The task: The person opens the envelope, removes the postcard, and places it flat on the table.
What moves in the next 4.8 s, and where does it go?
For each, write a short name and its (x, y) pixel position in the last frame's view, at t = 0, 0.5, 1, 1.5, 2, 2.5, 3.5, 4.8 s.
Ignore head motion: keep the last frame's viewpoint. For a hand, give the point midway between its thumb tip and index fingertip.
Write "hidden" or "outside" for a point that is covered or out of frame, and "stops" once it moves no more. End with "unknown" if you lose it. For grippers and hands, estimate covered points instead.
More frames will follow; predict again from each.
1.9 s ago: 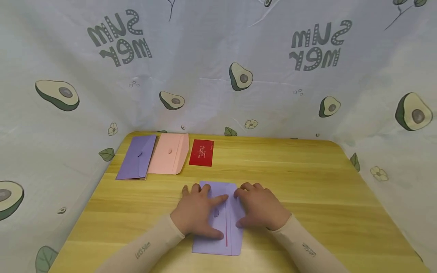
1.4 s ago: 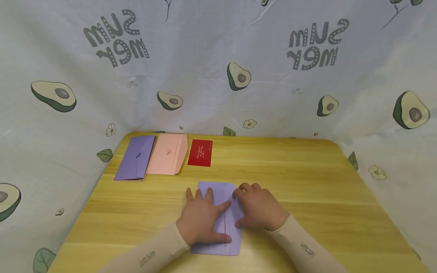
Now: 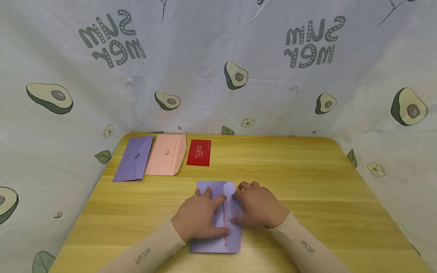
red postcard printed with 100%: (225, 219) (225, 219) (225, 219) (228, 219) (231, 214) (231, 213) (246, 204) (257, 201)
right hand: (242, 211) (238, 208) (238, 207) (239, 206) (242, 202) (242, 201) (261, 191) (270, 190)

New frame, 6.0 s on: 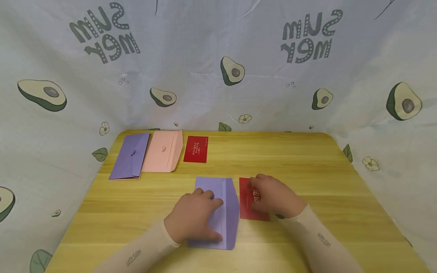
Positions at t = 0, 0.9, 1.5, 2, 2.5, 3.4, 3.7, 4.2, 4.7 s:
purple envelope: (214, 213) (218, 206) (226, 179) (224, 161) (225, 153) stops
red postcard printed with 100%: (253, 199) (255, 189) (257, 173) (252, 161) (250, 153) stops
left hand: (229, 223) (227, 228) (234, 197) (235, 176) (235, 168) (236, 168) (229, 177) (201, 171) (149, 152)
right hand: (259, 199) (261, 198) (265, 184) (260, 171) (259, 162) (258, 165) (247, 179) (238, 192) (237, 193)

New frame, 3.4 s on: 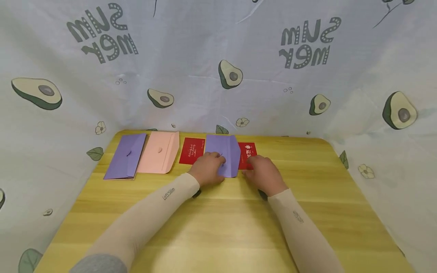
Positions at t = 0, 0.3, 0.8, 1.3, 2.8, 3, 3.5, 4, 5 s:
purple envelope: (126, 156) (126, 156) (126, 156) (126, 156) (126, 155) (125, 155) (127, 151) (186, 161) (216, 189)
left hand: (232, 171) (225, 180) (197, 173) (145, 153) (133, 162) (133, 161) (135, 151) (191, 165) (226, 192)
right hand: (254, 169) (243, 182) (233, 195) (232, 196) (234, 199) (234, 199) (234, 199) (232, 186) (241, 170)

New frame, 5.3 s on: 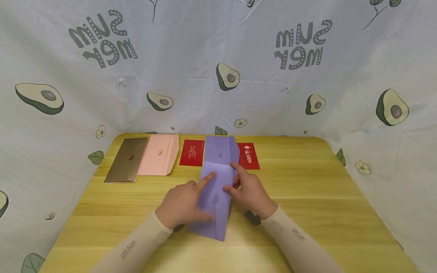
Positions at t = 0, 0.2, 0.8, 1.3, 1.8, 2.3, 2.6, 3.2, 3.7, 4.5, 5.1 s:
purple envelope: (212, 199) (211, 209) (204, 221) stops
left hand: (222, 196) (219, 207) (219, 218) (218, 223) stops
right hand: (235, 178) (231, 185) (224, 196) (222, 198) (217, 212) (214, 218) (213, 218) (214, 220) (215, 219) (216, 217) (229, 216)

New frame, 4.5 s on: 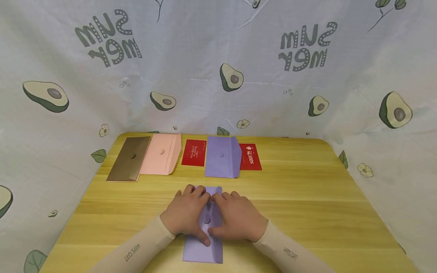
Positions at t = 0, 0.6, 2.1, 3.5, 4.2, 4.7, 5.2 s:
left hand: (217, 223) (217, 223) (222, 220) (229, 215) stops
right hand: (219, 217) (231, 217) (237, 219) stops

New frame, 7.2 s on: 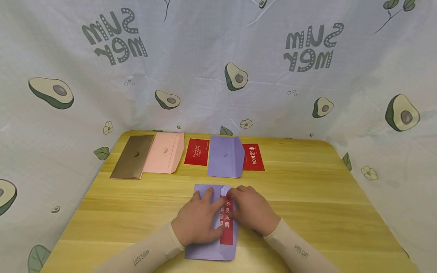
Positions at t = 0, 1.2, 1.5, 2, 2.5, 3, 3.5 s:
purple envelope: (210, 221) (208, 222) (209, 221) (210, 223) (215, 225) (220, 224) (254, 233)
red postcard with two columns of Chinese text: (226, 220) (235, 218) (254, 215) (275, 214) (275, 215) (275, 212) (292, 206)
left hand: (231, 216) (230, 217) (229, 217) (233, 226) (239, 227) (226, 258) (262, 267)
right hand: (237, 207) (249, 206) (268, 204) (289, 205) (283, 211) (277, 222) (292, 217)

